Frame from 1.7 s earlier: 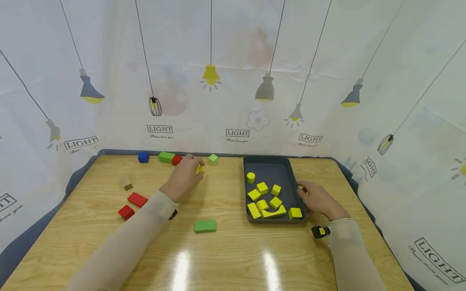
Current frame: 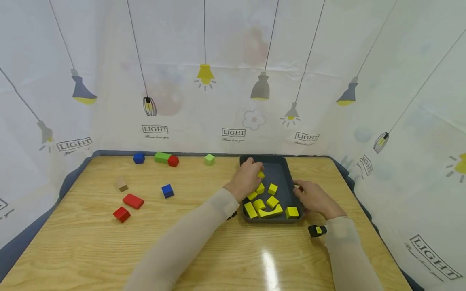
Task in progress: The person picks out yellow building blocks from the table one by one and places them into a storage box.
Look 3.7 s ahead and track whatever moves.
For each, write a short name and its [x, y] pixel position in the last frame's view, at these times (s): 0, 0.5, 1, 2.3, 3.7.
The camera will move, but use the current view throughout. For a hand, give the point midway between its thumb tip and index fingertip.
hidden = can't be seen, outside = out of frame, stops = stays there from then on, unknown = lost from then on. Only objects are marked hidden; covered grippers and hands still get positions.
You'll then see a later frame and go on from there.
left hand: [261, 172] [259, 172] [253, 171] [204, 184] [179, 194]

